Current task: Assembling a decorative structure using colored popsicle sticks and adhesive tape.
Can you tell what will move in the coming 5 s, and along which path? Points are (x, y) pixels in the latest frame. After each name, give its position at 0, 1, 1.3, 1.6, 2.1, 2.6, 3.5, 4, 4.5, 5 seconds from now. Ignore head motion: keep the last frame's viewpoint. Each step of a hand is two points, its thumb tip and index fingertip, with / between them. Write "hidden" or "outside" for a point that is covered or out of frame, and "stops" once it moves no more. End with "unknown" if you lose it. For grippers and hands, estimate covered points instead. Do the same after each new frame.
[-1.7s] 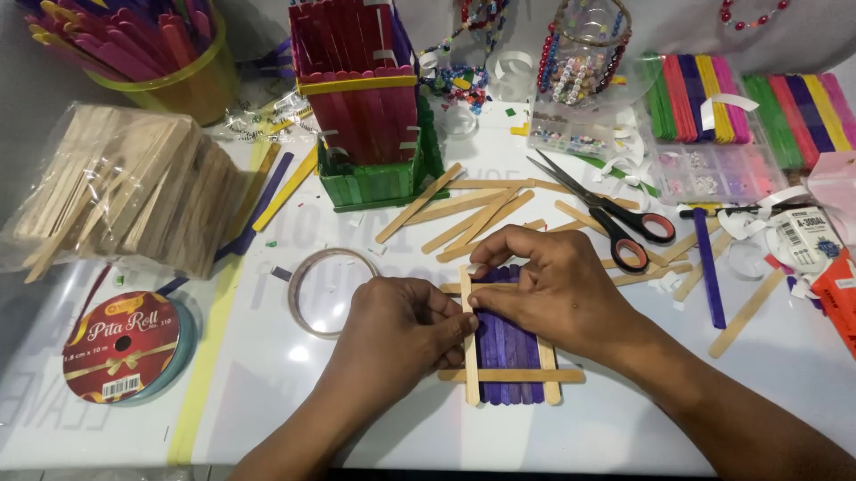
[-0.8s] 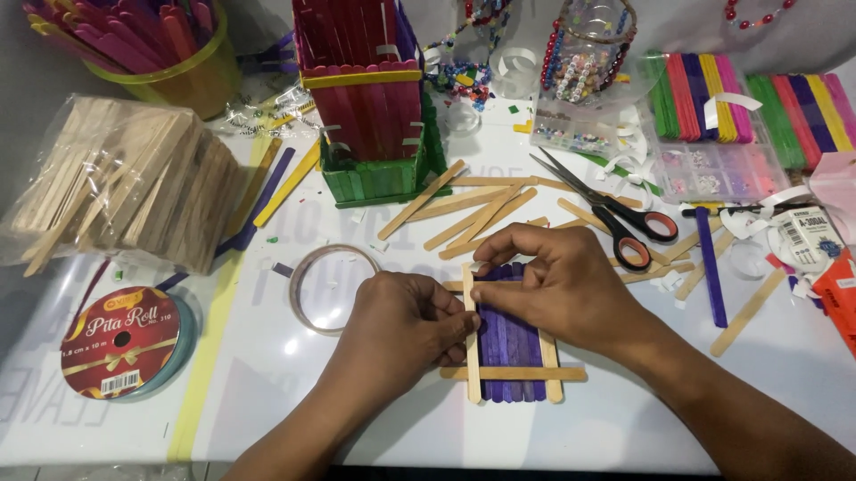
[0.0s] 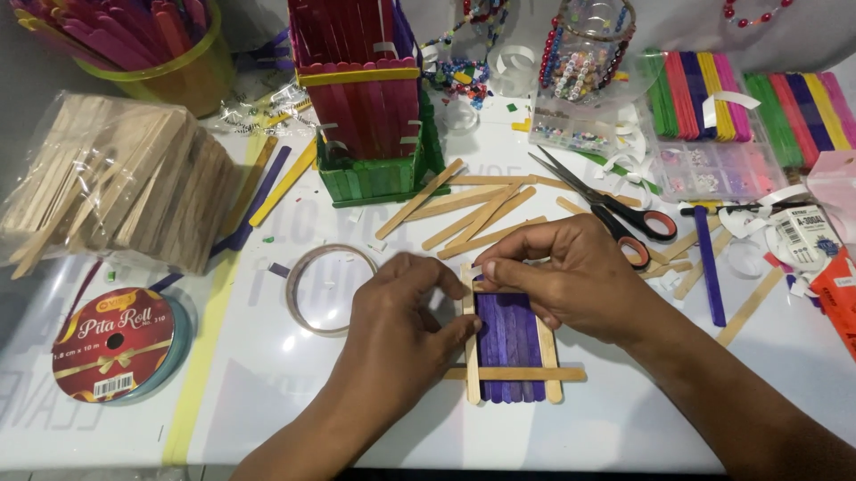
left hand: (476, 325)/(458, 303) (476, 323)/(480, 290) (473, 323)/(477, 292) (474, 323)/(462, 304) (473, 326)/(451, 299) (473, 326)/(455, 295) (470, 324)/(467, 296) (477, 323)/(466, 296) (480, 325)/(466, 298) (481, 329)/(469, 311)
right hand: (482, 266)/(483, 275) (488, 266)/(488, 236) (488, 274)/(497, 278) (504, 277)/(509, 287) (471, 280)/(491, 300) (477, 280)/(492, 301) (467, 287)/(495, 304) (491, 247)/(518, 261) (475, 268)/(463, 265) (487, 272)/(467, 271)

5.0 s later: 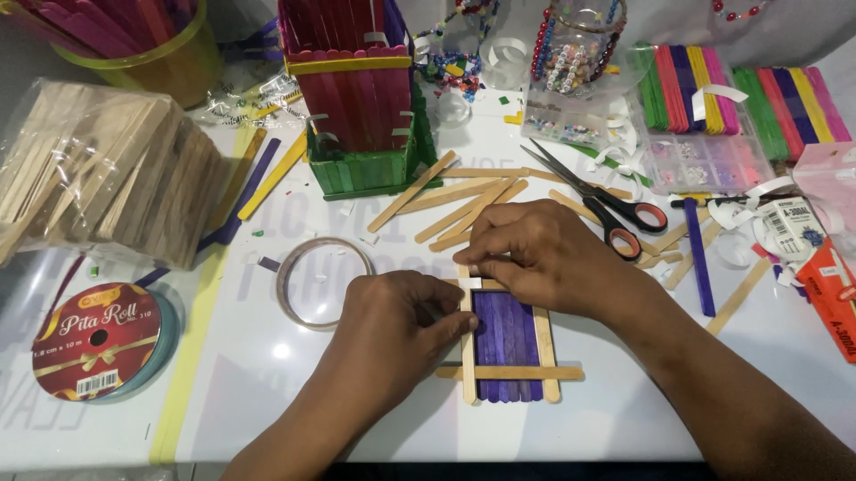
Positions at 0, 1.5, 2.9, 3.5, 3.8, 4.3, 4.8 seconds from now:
roll of white adhesive tape: (324, 283) (324, 283) (343, 269) (336, 279) (417, 274) (480, 255) (464, 226)
left hand: (474, 322)/(461, 304) (477, 323)/(461, 319) (371, 317)/(345, 223) (358, 341)/(353, 232) (450, 333)/(459, 220) (519, 284)/(517, 221) (501, 263)/(513, 217)
right hand: (478, 266)/(459, 264) (480, 268)/(460, 245) (619, 168)/(619, 152) (531, 253)/(524, 215) (508, 290)/(492, 221) (532, 224)/(535, 221) (667, 135)/(669, 111)

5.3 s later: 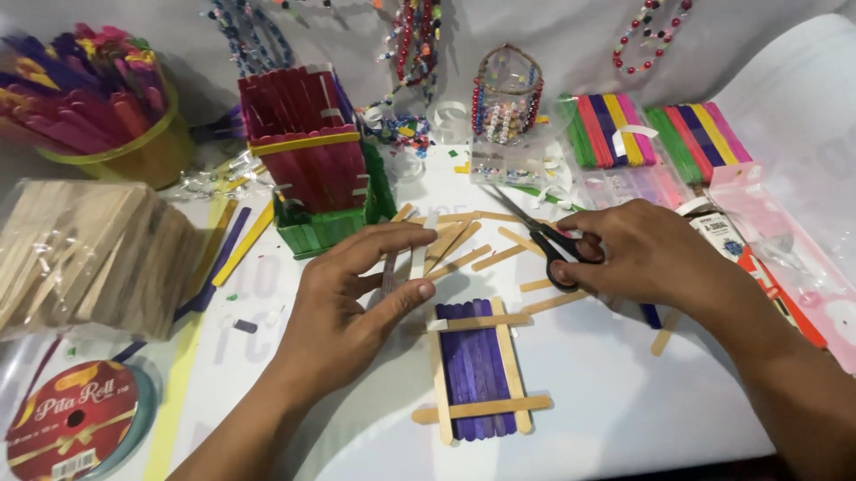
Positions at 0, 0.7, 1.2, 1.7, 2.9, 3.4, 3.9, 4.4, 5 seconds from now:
roll of white adhesive tape: (405, 271) (414, 266) (419, 274) (424, 282) (422, 286) (420, 287) (423, 286) (417, 287) (425, 296)
black and red scissors: (546, 237) (583, 238) (558, 279) (556, 286) (554, 294) (551, 294) (561, 312) (571, 299) (557, 297)
left hand: (429, 283)/(432, 239) (431, 293)/(438, 234) (440, 304)/(445, 232) (447, 314)/(451, 242) (445, 324)/(451, 243) (444, 317)/(449, 245) (448, 321)/(451, 242) (444, 319)/(448, 239) (455, 326)/(462, 252)
right hand: (561, 271)/(559, 232) (611, 278)/(572, 250) (595, 334)/(555, 286) (592, 341)/(550, 289) (587, 346)/(558, 299) (586, 348)/(556, 301) (599, 365)/(556, 331) (613, 353)/(570, 305) (598, 359)/(557, 309)

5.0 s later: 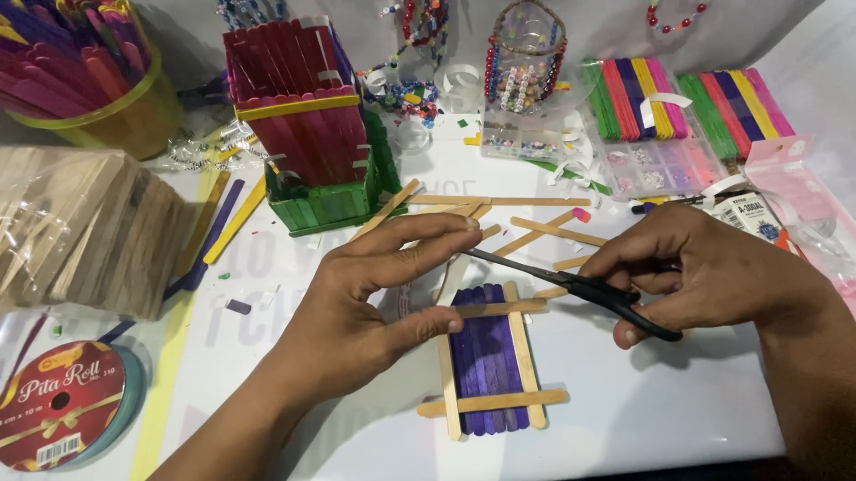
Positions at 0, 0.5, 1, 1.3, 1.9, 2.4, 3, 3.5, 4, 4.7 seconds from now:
roll of white adhesive tape: (432, 283) (429, 283) (432, 288) (433, 295) (416, 272) (427, 281) (390, 267) (348, 306) (330, 309) (303, 314)
black and red scissors: (575, 283) (572, 286) (568, 288) (564, 291) (604, 222) (590, 234) stops
small piece of white tape: hidden hidden hidden hidden (446, 214) (458, 200) (471, 221) (473, 304) (474, 378) (459, 407)
left hand: (465, 316)/(474, 233) (463, 313)/(472, 228) (465, 323)/(481, 244) (467, 329)/(479, 241) (444, 313)/(406, 153) (440, 341)/(401, 151) (434, 315)/(395, 170) (337, 340)/(327, 318) (389, 330)/(380, 322) (421, 433)/(389, 397)
right hand: (618, 351)/(574, 296) (616, 350)/(570, 293) (602, 352)/(566, 300) (608, 323)/(571, 314) (627, 259)/(618, 206) (529, 233)/(507, 209) (485, 223)/(481, 240) (473, 281)/(476, 292) (484, 373)/(502, 391) (465, 403)/(485, 427)

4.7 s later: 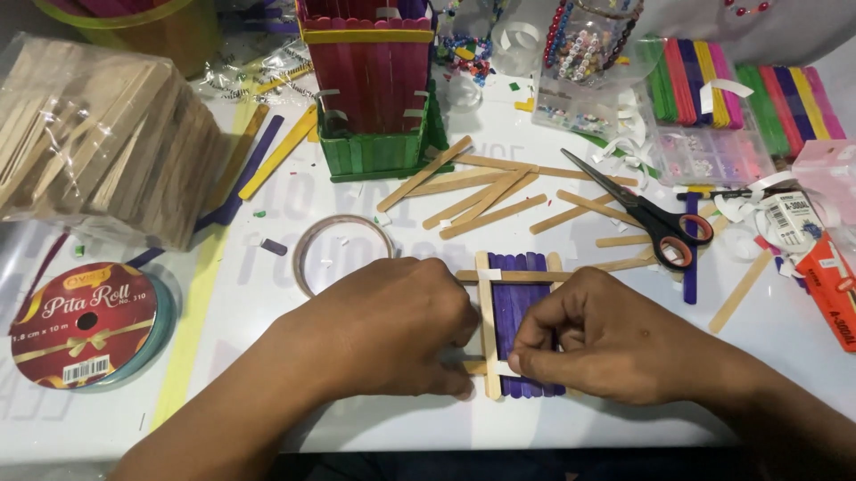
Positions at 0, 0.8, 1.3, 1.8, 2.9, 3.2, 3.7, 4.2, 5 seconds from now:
plain wooden popsicle stick: (488, 325) (485, 324) (486, 326) (486, 326) (488, 322) (491, 323) (490, 324) (516, 304) (510, 234)
small piece of white tape: (502, 367) (494, 367) (491, 366) (491, 365) (496, 365) (498, 365) (497, 366) (524, 350) (526, 284)
left hand: (459, 390)/(428, 352) (454, 367)/(421, 358) (454, 369)/(425, 357) (477, 389)/(463, 349) (480, 374)/(459, 355) (479, 377)/(471, 356) (481, 378)/(493, 352) (512, 403)/(495, 312) (519, 245)/(512, 243)
right hand: (507, 364)/(526, 390) (500, 361)/(517, 389) (497, 362)/(519, 388) (502, 364)/(509, 383) (504, 377)/(527, 373) (529, 344)/(560, 353) (513, 382)/(507, 360) (526, 358)/(525, 348) (511, 309)/(520, 296)

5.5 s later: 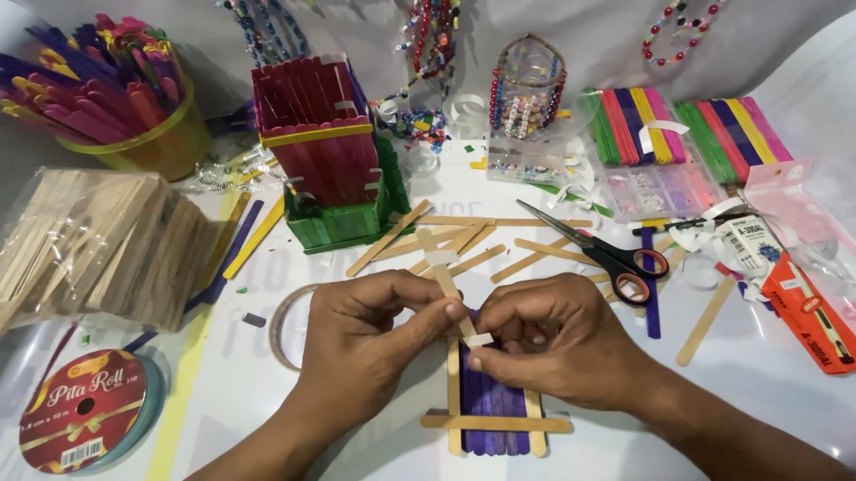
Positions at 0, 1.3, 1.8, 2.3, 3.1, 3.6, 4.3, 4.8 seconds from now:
plain wooden popsicle stick: (451, 297) (452, 306) (449, 301) (459, 305) (497, 339) (501, 392) (492, 400) (504, 374)
small piece of white tape: (477, 339) (482, 352) hidden hidden hidden (514, 347) (516, 339) (518, 333)
left hand: (457, 306)/(454, 309) (470, 317)/(463, 325) (463, 303)/(462, 318) (470, 316)/(473, 311) (502, 343)/(502, 345) (506, 386)/(511, 405) (503, 394)/(510, 412) (509, 372)/(499, 387)
right hand: (467, 358)/(481, 351) (497, 356)/(484, 340) (476, 338)/(473, 354) (485, 344)/(490, 363) (502, 311)/(501, 312) (526, 366)/(493, 333) (513, 354)/(502, 345) (536, 346)/(494, 330)

